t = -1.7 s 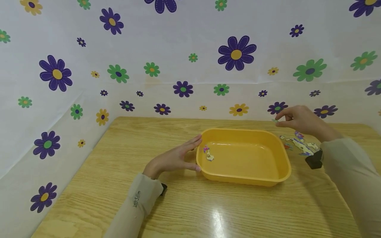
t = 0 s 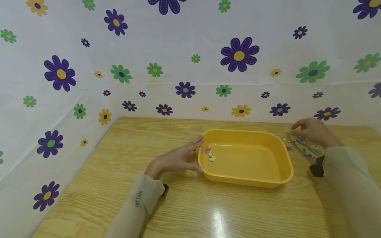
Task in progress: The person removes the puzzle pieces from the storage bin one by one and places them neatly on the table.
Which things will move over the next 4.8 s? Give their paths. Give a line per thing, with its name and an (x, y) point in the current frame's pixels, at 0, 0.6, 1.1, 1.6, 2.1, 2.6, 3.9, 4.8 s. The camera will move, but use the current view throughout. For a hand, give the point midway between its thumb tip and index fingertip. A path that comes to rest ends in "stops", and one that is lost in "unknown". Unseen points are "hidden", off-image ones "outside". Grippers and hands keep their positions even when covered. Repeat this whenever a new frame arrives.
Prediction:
right hand: (288, 131) (289, 134) (286, 125) (276, 117) (264, 115) (248, 119) (222, 138) (215, 152)

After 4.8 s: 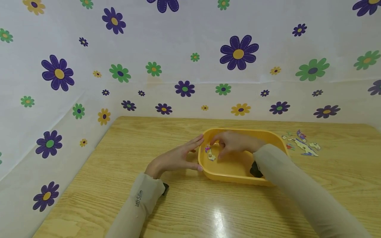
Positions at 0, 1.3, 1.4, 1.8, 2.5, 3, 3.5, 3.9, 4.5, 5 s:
white and yellow puzzle piece: (211, 156) (211, 156) (211, 156) (212, 153) (217, 144) (223, 140) (229, 136) (235, 133) (244, 130) (255, 125)
right hand: (215, 151) (212, 154) (212, 153) (214, 152) (218, 142) (223, 139) (229, 135) (234, 132) (243, 130) (254, 125)

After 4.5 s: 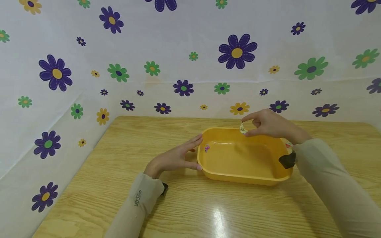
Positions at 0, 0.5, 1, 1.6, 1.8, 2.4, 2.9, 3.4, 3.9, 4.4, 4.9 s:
white and yellow puzzle piece: (243, 129) (254, 124) (269, 123) (284, 123) (289, 125) (305, 129) (311, 132) (310, 135) stops
right hand: (242, 129) (253, 124) (267, 123) (283, 122) (289, 123) (305, 128) (312, 132) (312, 131) (303, 122) (286, 114) (269, 112)

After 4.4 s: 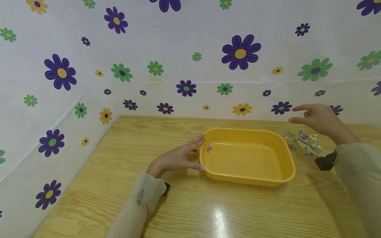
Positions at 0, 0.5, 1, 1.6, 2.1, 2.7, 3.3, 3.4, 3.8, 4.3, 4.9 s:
right hand: (289, 115) (271, 113) (259, 114) (243, 118) (231, 124) (220, 134) (215, 142) (213, 143) (211, 148) stops

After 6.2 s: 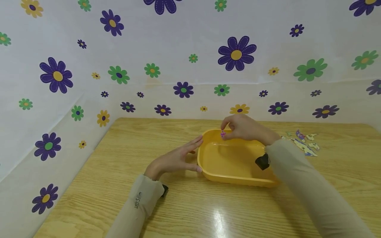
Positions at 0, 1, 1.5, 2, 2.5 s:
small pink puzzle piece: (223, 134) (251, 123) (269, 123) (288, 123) hidden
right hand: (222, 134) (248, 124) (266, 124) (284, 124) unknown

